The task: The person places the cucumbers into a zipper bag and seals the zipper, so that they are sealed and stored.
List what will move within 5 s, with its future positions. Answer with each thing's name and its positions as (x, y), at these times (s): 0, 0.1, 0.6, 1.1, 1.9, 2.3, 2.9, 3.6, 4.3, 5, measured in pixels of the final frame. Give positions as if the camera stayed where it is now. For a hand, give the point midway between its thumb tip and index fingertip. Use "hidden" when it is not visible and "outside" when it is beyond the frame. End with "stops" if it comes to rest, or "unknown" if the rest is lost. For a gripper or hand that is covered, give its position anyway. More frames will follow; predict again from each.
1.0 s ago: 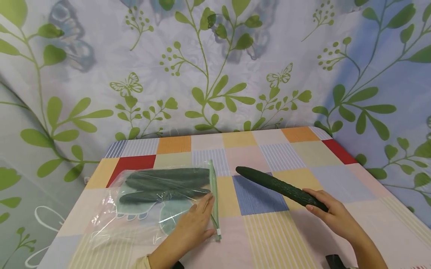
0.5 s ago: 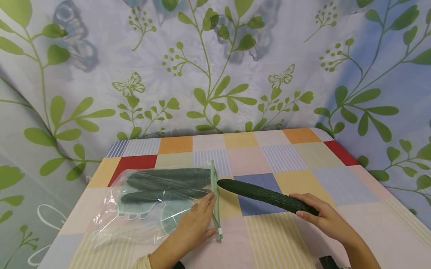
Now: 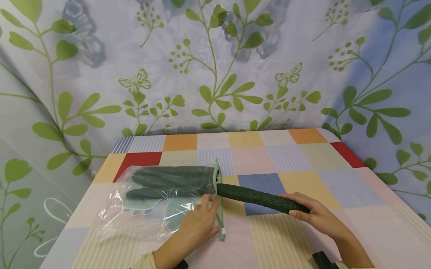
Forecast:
long dark green cucumber: (262, 199) (261, 200) (253, 202) (235, 199) (199, 193) (187, 199) (191, 198) (192, 197) (182, 197) (172, 198)
left hand: (223, 214) (222, 216) (222, 224) (227, 221) (228, 219) (228, 220) stops
right hand: (289, 205) (287, 205) (288, 208) (265, 201) (227, 192) (216, 198) (229, 194) (232, 200) (224, 201) (212, 200)

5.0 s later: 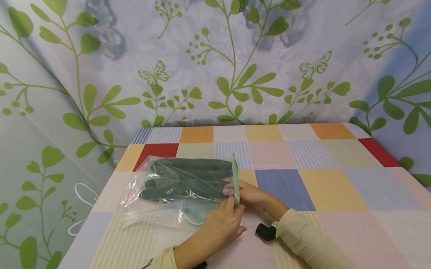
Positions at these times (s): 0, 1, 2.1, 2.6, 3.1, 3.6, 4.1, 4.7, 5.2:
left hand: (247, 219) (247, 222) (249, 220) (250, 219) (257, 237) (263, 226) (257, 222) stops
right hand: (227, 197) (243, 200) (250, 217) (248, 229) (252, 226) (254, 221) (254, 218) (252, 209) (247, 199)

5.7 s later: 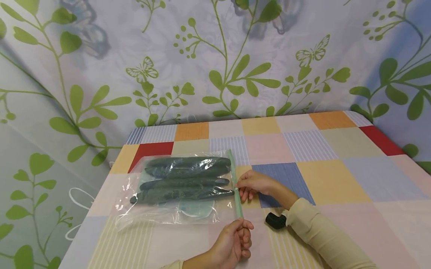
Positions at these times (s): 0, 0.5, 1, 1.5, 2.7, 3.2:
right hand: (240, 191) (237, 180) (235, 170) (235, 170) (234, 158) (233, 152)

